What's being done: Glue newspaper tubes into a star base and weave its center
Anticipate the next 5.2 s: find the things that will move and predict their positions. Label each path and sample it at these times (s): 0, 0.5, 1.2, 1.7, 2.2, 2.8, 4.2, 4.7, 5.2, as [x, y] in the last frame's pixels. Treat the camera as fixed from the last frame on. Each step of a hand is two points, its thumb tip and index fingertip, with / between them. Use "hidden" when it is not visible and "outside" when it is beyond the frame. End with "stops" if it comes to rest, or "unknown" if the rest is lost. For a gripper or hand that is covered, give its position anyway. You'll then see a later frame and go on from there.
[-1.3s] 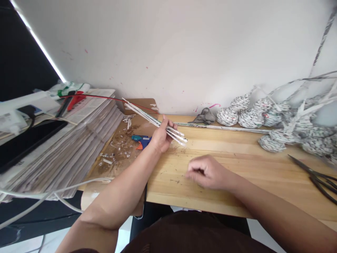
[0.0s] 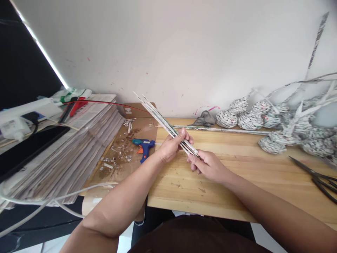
bundle of newspaper tubes: [168, 128] [168, 124] [169, 128] [169, 128] [167, 128] [163, 125] [158, 123] [159, 125] [159, 126]
left hand: [185, 129]/[187, 140] [185, 129]/[189, 137] [178, 125]/[188, 127] [178, 125]/[189, 127] [176, 123]/[186, 120] [172, 122]/[181, 123] [163, 113]/[165, 119] [163, 113]/[168, 122] [163, 114]/[168, 121]
right hand: [189, 156]/[190, 163] [192, 152]/[194, 157] [191, 151]/[192, 160] [190, 153]/[191, 161] [192, 149]/[192, 159] [191, 152]/[188, 149] [194, 152]/[186, 170] [190, 171]/[183, 178] [190, 154]/[186, 156]

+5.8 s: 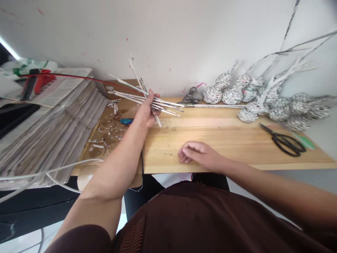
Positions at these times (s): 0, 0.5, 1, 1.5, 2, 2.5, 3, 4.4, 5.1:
bundle of newspaper tubes: [147, 101] [126, 96] [47, 128] [56, 142] [95, 145] [95, 143] [140, 101] [163, 90] [161, 87]
blue hot glue gun: [127, 122] [127, 122] [127, 122] [129, 128] [131, 127] [158, 110] [232, 107] [202, 111] [191, 116]
left hand: [153, 88]/[157, 96] [128, 76]/[134, 86] [49, 111]/[72, 120] [69, 135]/[91, 136] [107, 140]/[117, 143] [110, 140]/[119, 141] [159, 105]/[160, 107] [177, 105]/[174, 105] [174, 104]/[169, 106]
right hand: [182, 150]/[181, 155] [179, 156]/[189, 167] [125, 131]/[140, 139] [133, 129]/[142, 134] [132, 131]/[140, 132] [159, 120]/[160, 118] [204, 117]/[197, 121] [190, 123]/[187, 123] [188, 127]/[197, 133]

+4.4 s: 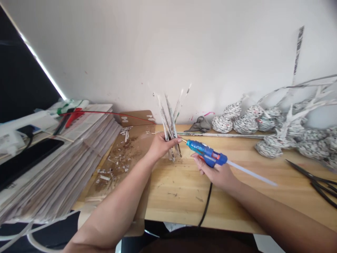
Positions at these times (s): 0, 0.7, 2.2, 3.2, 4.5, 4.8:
bundle of newspaper tubes: [169, 125] [167, 122] [166, 121] [141, 122] [158, 123] [158, 122]
blue hot glue gun: [207, 153] [194, 158] [189, 158] [188, 164] [189, 157] [189, 156]
rolled newspaper tube: hidden hidden hidden [139, 138] [133, 179] [133, 179]
left hand: [182, 141]/[180, 138] [180, 139]/[175, 139] [179, 145]/[176, 142] [161, 128]/[162, 134] [170, 145]/[170, 143] [170, 141]/[170, 138]
right hand: [196, 160]/[194, 158] [195, 165]/[205, 172] [193, 165]/[202, 172] [191, 171]/[196, 173] [192, 166]/[202, 172] [193, 164]/[203, 171]

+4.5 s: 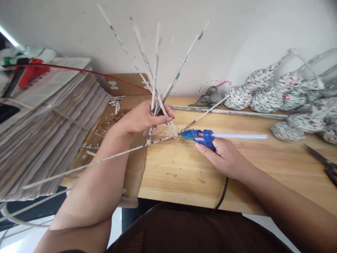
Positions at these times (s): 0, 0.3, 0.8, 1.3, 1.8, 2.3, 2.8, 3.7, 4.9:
right hand: [198, 146]/[208, 152] [199, 144]/[209, 152] [198, 145]/[207, 153] [198, 146]/[205, 153] [197, 146]/[209, 153] [199, 144]/[209, 152] [198, 143]/[210, 152] [210, 149]/[205, 145] [198, 147]/[197, 145]

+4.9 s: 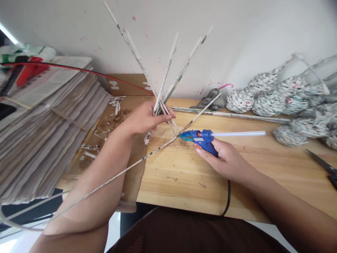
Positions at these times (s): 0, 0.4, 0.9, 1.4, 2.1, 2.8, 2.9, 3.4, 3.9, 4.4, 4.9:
bundle of newspaper tubes: [161, 89] [160, 88] [160, 88] [162, 89] [167, 89] [179, 90] [179, 90] [186, 92] [189, 93] [177, 85] [172, 90]
blue hot glue gun: [201, 138] [202, 139] [202, 139] [202, 140] [203, 142] [198, 148] stops
rolled newspaper tube: hidden hidden hidden hidden hidden [170, 74] [171, 75] [185, 65] [194, 79] [185, 85] [216, 74]
left hand: [174, 118]/[174, 117] [174, 116]/[173, 114] [174, 116]/[174, 114] [175, 117]/[175, 116] [176, 120]/[177, 119] [180, 124]/[183, 122] [181, 124]/[184, 122] [183, 124]/[184, 125] [185, 124]/[187, 124] [185, 118]/[183, 115] [182, 117]/[178, 117]
right hand: [199, 151]/[198, 149] [200, 150]/[204, 152] [200, 151]/[205, 153] [200, 151]/[207, 154] [202, 152]/[203, 155] [199, 157]/[198, 153] [199, 157]/[199, 153] [198, 158]/[197, 153] stops

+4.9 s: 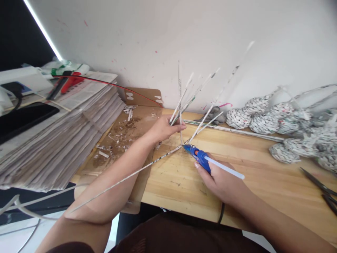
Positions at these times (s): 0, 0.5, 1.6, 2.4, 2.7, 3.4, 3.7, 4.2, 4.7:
bundle of newspaper tubes: [181, 105] [180, 111] [185, 111] [104, 88] [159, 99] [176, 123] [178, 124] [179, 125] [175, 119]
blue hot glue gun: [199, 156] [204, 156] [204, 149] [204, 149] [204, 148] [209, 145] [205, 148] [203, 150] [203, 152]
rolled newspaper tube: [217, 100] [233, 165] stops
rolled newspaper tube: [180, 105] [179, 104] [186, 100] [160, 124] [145, 118] [145, 118] [162, 124] [163, 124] [164, 121]
left hand: [188, 127]/[184, 128] [185, 131]/[183, 129] [186, 133]/[185, 132] [114, 82]/[135, 95] [166, 98]/[171, 114] [184, 126]/[178, 140] [185, 127]/[180, 140] [186, 128]/[180, 140] [185, 117]/[178, 131]
right hand: [198, 164]/[199, 163] [202, 166]/[205, 166] [201, 158]/[208, 165] [200, 158]/[207, 165] [200, 157]/[208, 166] [204, 154]/[212, 163] [202, 157]/[212, 165] [201, 158]/[204, 161] [202, 160]/[205, 164]

